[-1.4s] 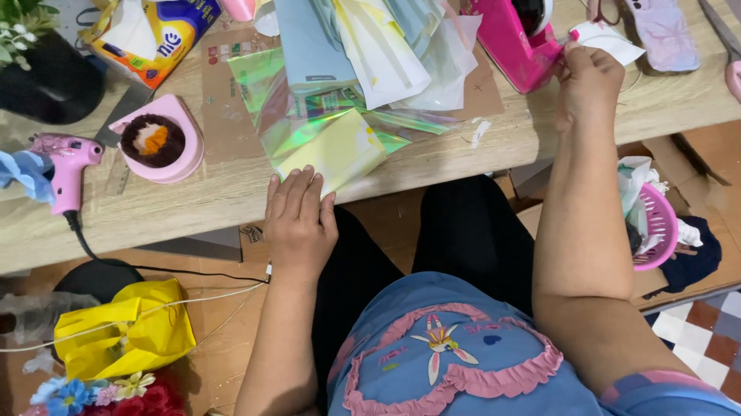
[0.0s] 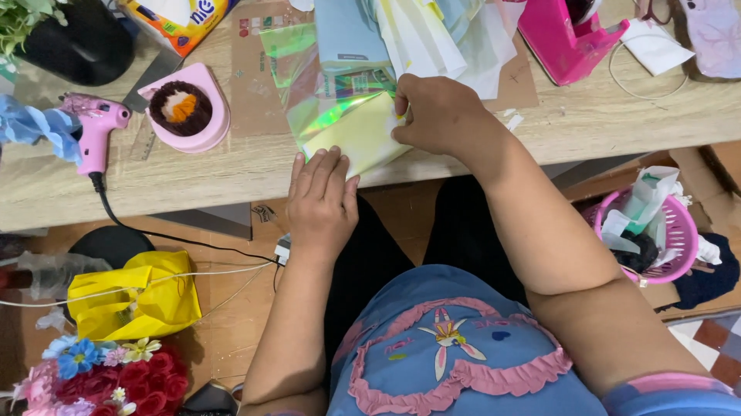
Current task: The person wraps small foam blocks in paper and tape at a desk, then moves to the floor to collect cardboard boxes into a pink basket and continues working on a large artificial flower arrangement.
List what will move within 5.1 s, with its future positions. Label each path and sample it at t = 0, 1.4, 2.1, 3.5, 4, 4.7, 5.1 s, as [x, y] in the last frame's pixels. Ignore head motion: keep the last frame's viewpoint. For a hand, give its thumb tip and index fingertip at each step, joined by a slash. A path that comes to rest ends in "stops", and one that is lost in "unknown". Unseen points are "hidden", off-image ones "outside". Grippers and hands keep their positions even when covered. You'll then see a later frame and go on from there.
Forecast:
yellow paper-wrapped foam block: [357, 135] [359, 136] [358, 136] [351, 136] [361, 136] [318, 137] [242, 132]
white and yellow wrapping paper sheet: [423, 40] [423, 40] [423, 40] [423, 40] [407, 7] [394, 30] [351, 89]
left hand: [354, 175]/[347, 160] [349, 172]/[342, 160] [351, 174]/[345, 161] [352, 177]/[339, 172] [357, 174]/[335, 168] [327, 176]/[274, 134] [273, 174]/[186, 152]
right hand: [403, 133]/[406, 116] [616, 15]/[611, 38] [598, 45]/[595, 49] [376, 152]/[378, 138] [425, 55]/[417, 22] [404, 113]/[412, 116] [353, 191]/[351, 189]

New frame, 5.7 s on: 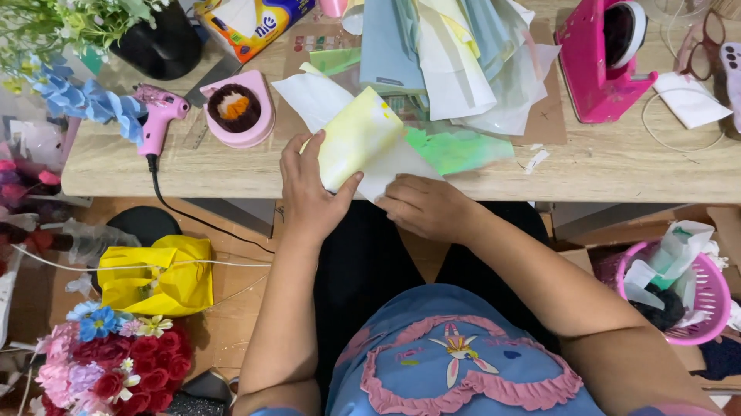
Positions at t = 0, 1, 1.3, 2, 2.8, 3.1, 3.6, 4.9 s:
yellow paper-wrapped foam block: [357, 136] [376, 154] [369, 155] [388, 155] [389, 148] [386, 145] [384, 141] [387, 130]
white and yellow wrapping paper sheet: [376, 164] [397, 173] [389, 177] [387, 172] [387, 168] [379, 147] [376, 142] [385, 128]
left hand: [359, 175]/[322, 132] [344, 176]/[362, 126] [330, 177]/[345, 119] [390, 194]/[385, 141] [390, 185]/[391, 137] [390, 188]/[391, 141] [392, 187]/[392, 141] [425, 189]/[413, 164]
right hand: [386, 217]/[377, 202] [438, 198]/[427, 196] [428, 208]/[420, 200] [415, 230]/[405, 228] [414, 218]/[406, 217] [406, 194]/[403, 192] [398, 165]/[397, 163] [643, 52]/[656, 48]

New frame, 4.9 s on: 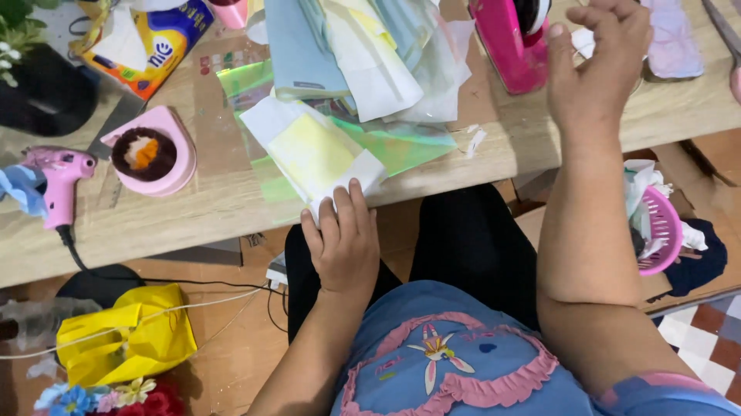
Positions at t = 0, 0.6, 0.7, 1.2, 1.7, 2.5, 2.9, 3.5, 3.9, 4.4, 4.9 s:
yellow paper-wrapped foam block: [316, 155] [316, 154] [316, 153] [317, 153] [318, 153] [316, 151] [305, 156] [312, 158] [310, 159] [267, 199] [301, 201]
white and yellow wrapping paper sheet: [313, 155] [312, 154] [313, 153] [313, 153] [315, 153] [313, 151] [297, 154] [307, 159] [307, 160] [288, 203] [335, 200]
pink tape dispenser: [514, 39] [514, 39] [514, 39] [514, 39] [542, 33] [537, 40] stops
left hand: [370, 207]/[353, 184] [369, 202]/[356, 183] [369, 203]/[356, 183] [370, 204]/[356, 183] [371, 204]/[356, 183] [366, 202]/[357, 180] [366, 211]/[354, 183] [357, 206]/[354, 183] [347, 210]/[348, 188] [301, 252]/[278, 234] [261, 252]/[249, 237]
right hand: [552, 26]/[563, 19] [552, 29]/[554, 39] [554, 27]/[557, 39] [567, 34]/[565, 48] [560, 48]/[560, 60] [447, 72]/[448, 73] [351, 176]/[321, 165] [351, 162]/[339, 127] [363, 154]/[351, 135] [354, 190]/[328, 143] [382, 184]/[389, 178]

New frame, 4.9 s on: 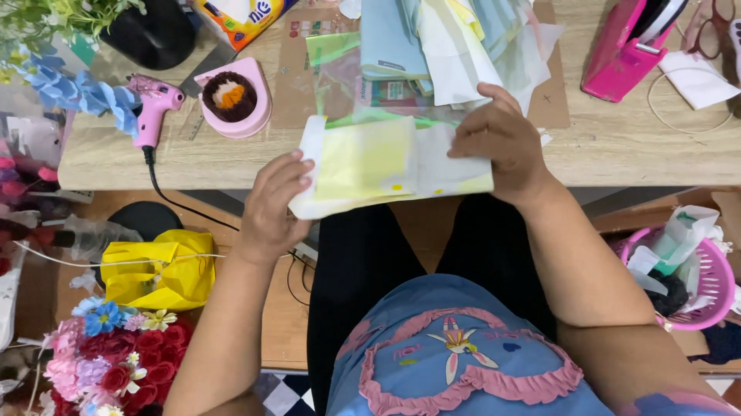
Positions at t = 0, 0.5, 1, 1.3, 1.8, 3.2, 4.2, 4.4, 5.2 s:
yellow paper-wrapped foam block: [365, 159] [375, 147] [360, 147] [361, 148] [362, 147] [365, 143] stops
white and yellow wrapping paper sheet: [396, 165] [377, 161] [357, 152] [358, 153] [358, 147] [361, 137] stops
pink tape dispenser: [630, 46] [630, 46] [630, 46] [630, 46] [630, 46] [630, 46] [605, 54] stops
left hand: [316, 200]/[311, 183] [349, 121]/[353, 124] [366, 198]/[372, 169] [357, 192]/[370, 168] [366, 221]/[369, 178] [374, 184]/[378, 174] [377, 176]/[382, 170] stops
right hand: [443, 159]/[451, 154] [407, 204]/[403, 204] [391, 197]/[382, 195] [391, 193]/[386, 192] [385, 172]/[381, 170] [438, 118]/[441, 97] [675, 36]/[666, 56] [652, 47]/[655, 65] [656, 60]/[652, 78]

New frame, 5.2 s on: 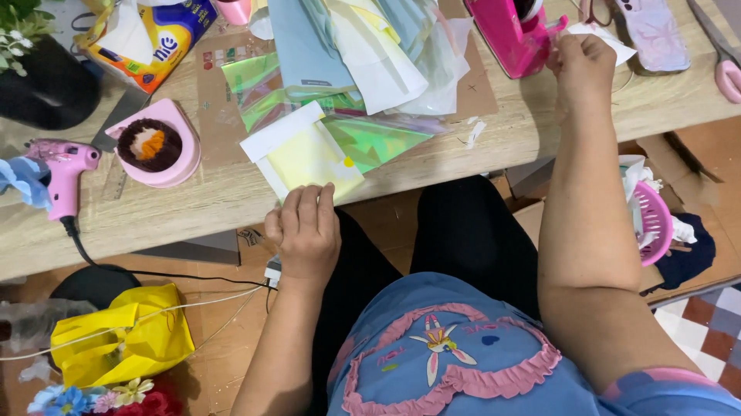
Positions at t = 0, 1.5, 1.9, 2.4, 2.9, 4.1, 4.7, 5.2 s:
yellow paper-wrapped foam block: [309, 162] [306, 166] [307, 165] [301, 165] [291, 167] [292, 166] [295, 167] [296, 172]
white and yellow wrapping paper sheet: [303, 156] [299, 161] [300, 160] [295, 161] [286, 163] [288, 163] [290, 164] [292, 170]
left hand: [322, 194]/[329, 188] [316, 198]/[326, 192] [318, 200]/[326, 193] [322, 205]/[326, 193] [325, 204]/[306, 181] [297, 205]/[283, 182] [323, 202]/[313, 192] [249, 167]/[232, 144]
right hand: [561, 33]/[561, 50] [551, 42]/[552, 45] [551, 37]/[546, 45] [345, 174]/[347, 171] [327, 186]/[332, 187] [315, 184]/[327, 177] [324, 175]/[323, 148] [346, 209]/[350, 200]

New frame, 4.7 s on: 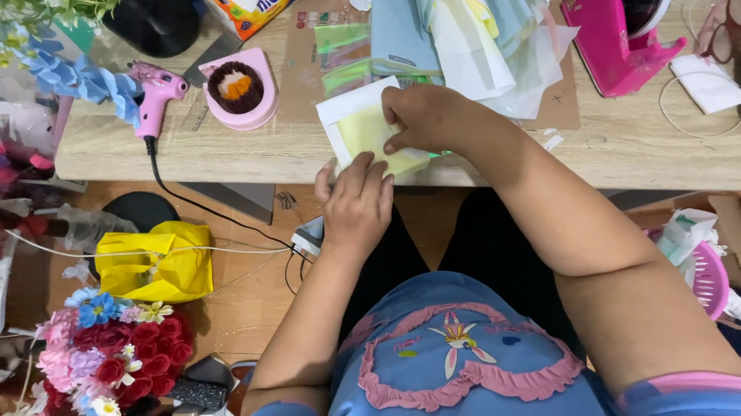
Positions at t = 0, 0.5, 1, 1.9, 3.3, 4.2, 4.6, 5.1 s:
yellow paper-wrapped foam block: [370, 135] [373, 139] [360, 138] [396, 136] [397, 124] [394, 120] [391, 118] [392, 112]
white and yellow wrapping paper sheet: [367, 131] [370, 136] [357, 138] [392, 136] [391, 124] [389, 121] [386, 120] [387, 113]
left hand: [391, 175]/[383, 163] [332, 123]/[322, 98] [329, 163]/[299, 134] [361, 168]/[355, 155] [371, 157]/[369, 147] [358, 164]/[333, 141] [356, 162]/[344, 158] [360, 156]/[352, 153]
right hand: [394, 150]/[401, 123] [409, 187]/[417, 179] [385, 201]/[405, 151] [441, 151]/[440, 135] [437, 143]/[438, 126] [437, 144]/[448, 118] [434, 144]/[440, 129] [424, 144]/[434, 139]

